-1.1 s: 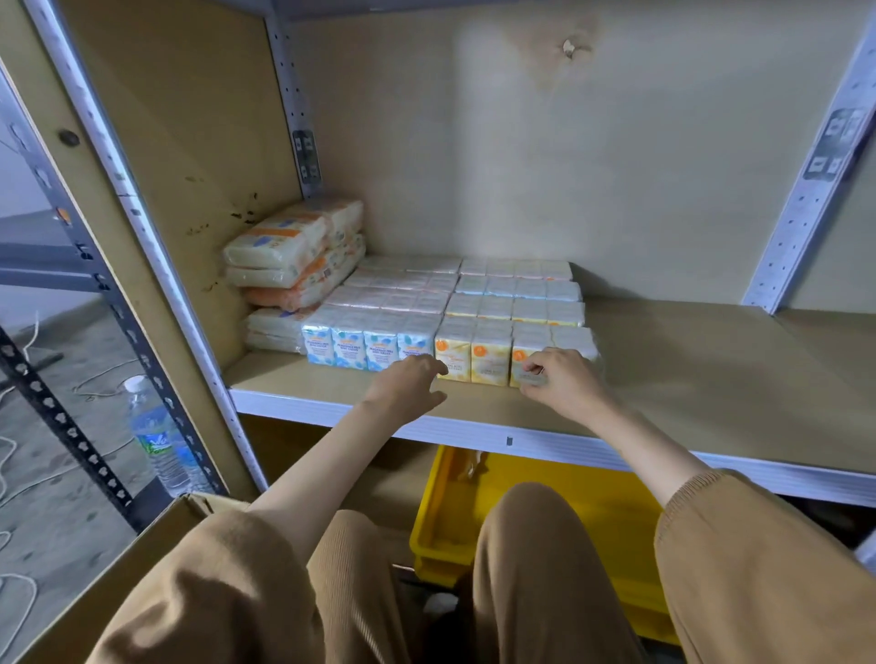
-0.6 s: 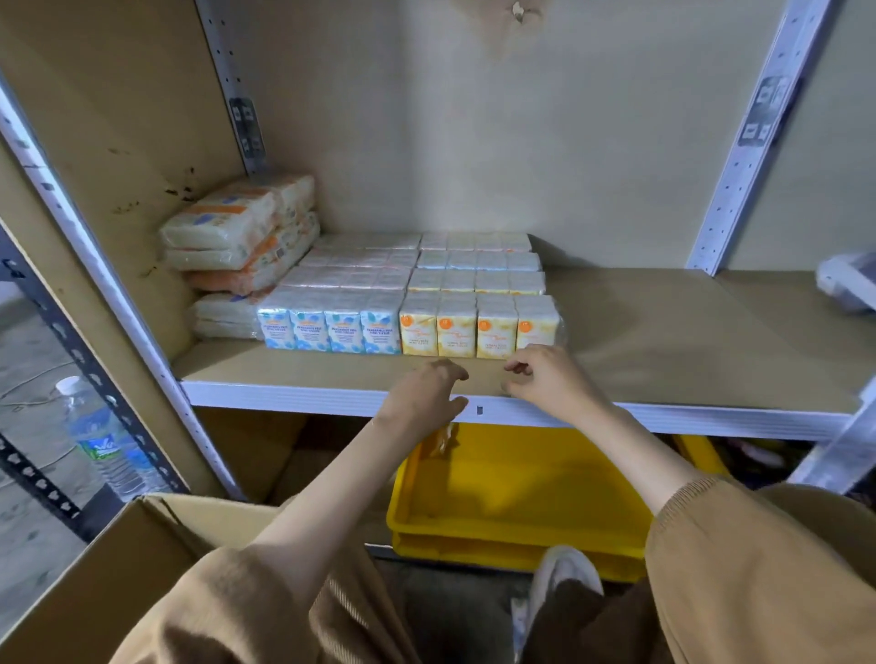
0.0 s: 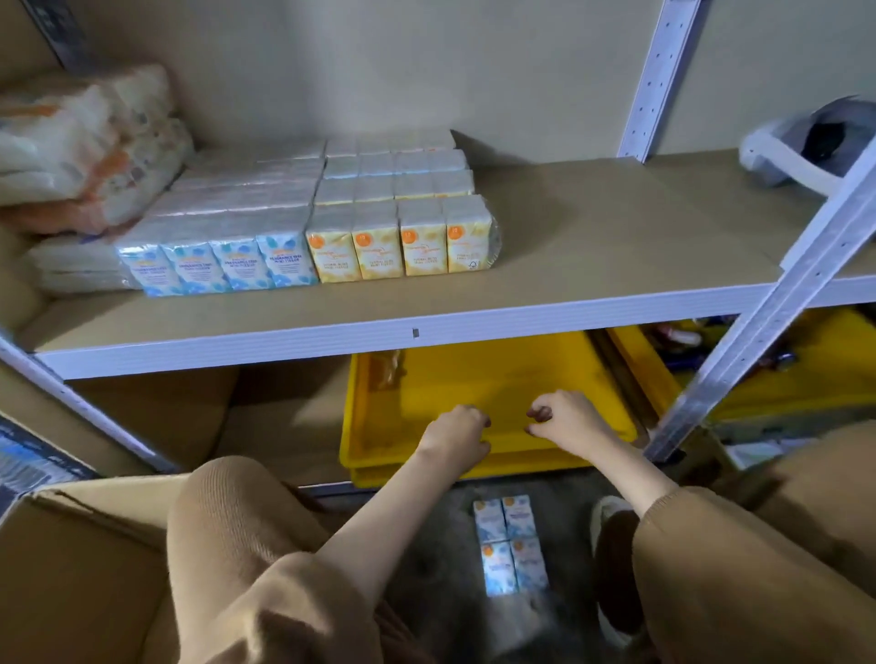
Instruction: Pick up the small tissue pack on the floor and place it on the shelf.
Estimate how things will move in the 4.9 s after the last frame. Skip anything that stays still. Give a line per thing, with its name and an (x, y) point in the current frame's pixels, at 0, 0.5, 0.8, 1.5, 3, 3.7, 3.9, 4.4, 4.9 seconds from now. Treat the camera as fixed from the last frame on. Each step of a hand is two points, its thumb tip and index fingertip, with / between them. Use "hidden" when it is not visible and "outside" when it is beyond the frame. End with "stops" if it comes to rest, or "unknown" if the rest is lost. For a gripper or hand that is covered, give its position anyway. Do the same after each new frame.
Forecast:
small blue tissue pack: (489, 520) (489, 520) (489, 520) (490, 513) (562, 220) (551, 238) (536, 234) stops
small blue tissue pack: (519, 516) (519, 516) (519, 516) (519, 516) (612, 221) (592, 238) (580, 232) (570, 228) (572, 228)
left hand: (485, 437)/(485, 415) (484, 495)/(474, 501) (476, 516)/(472, 521) (487, 523)/(478, 524) (553, 225)/(536, 228) (553, 250)/(558, 240) (532, 248)/(541, 238) (528, 246)/(538, 233) (571, 323)/(575, 301)
right hand: (524, 424)/(526, 410) (536, 500)/(550, 514) (540, 524)/(542, 531) (528, 532)/(531, 530) (619, 230)/(623, 236) (603, 247)/(600, 232) (589, 242)/(586, 229) (578, 241)/(577, 225) (592, 321)/(588, 303)

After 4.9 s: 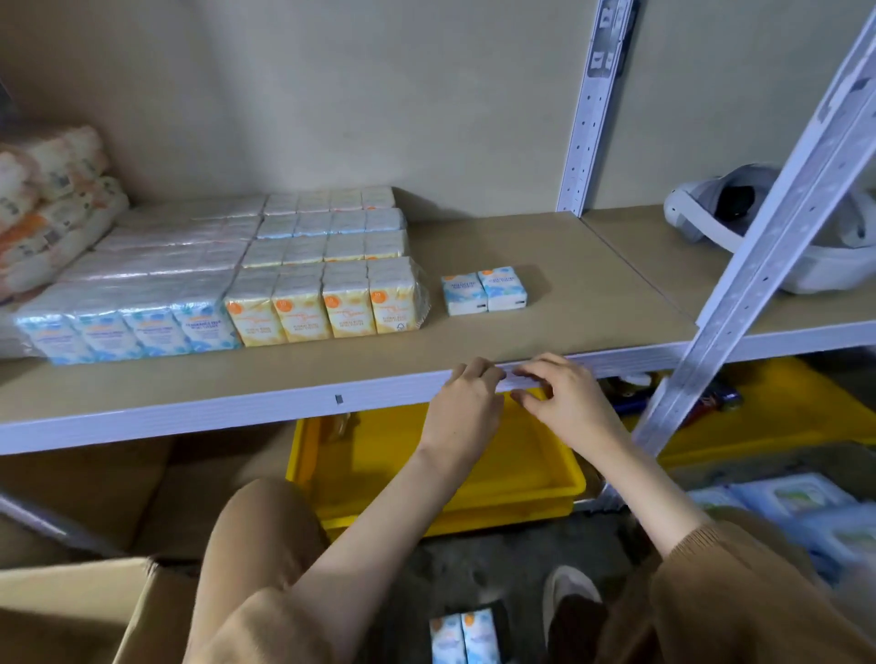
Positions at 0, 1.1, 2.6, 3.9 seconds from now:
small blue tissue pack: (446, 639) (447, 642) (478, 395) (481, 321)
small blue tissue pack: (480, 637) (480, 645) (528, 379) (521, 319)
left hand: (492, 390)/(499, 366) (460, 656)/outside (475, 402)/(462, 421) (476, 341)/(481, 313)
right hand: (513, 388)/(511, 368) (483, 649)/(496, 656) (534, 381)/(543, 371) (518, 334)/(515, 305)

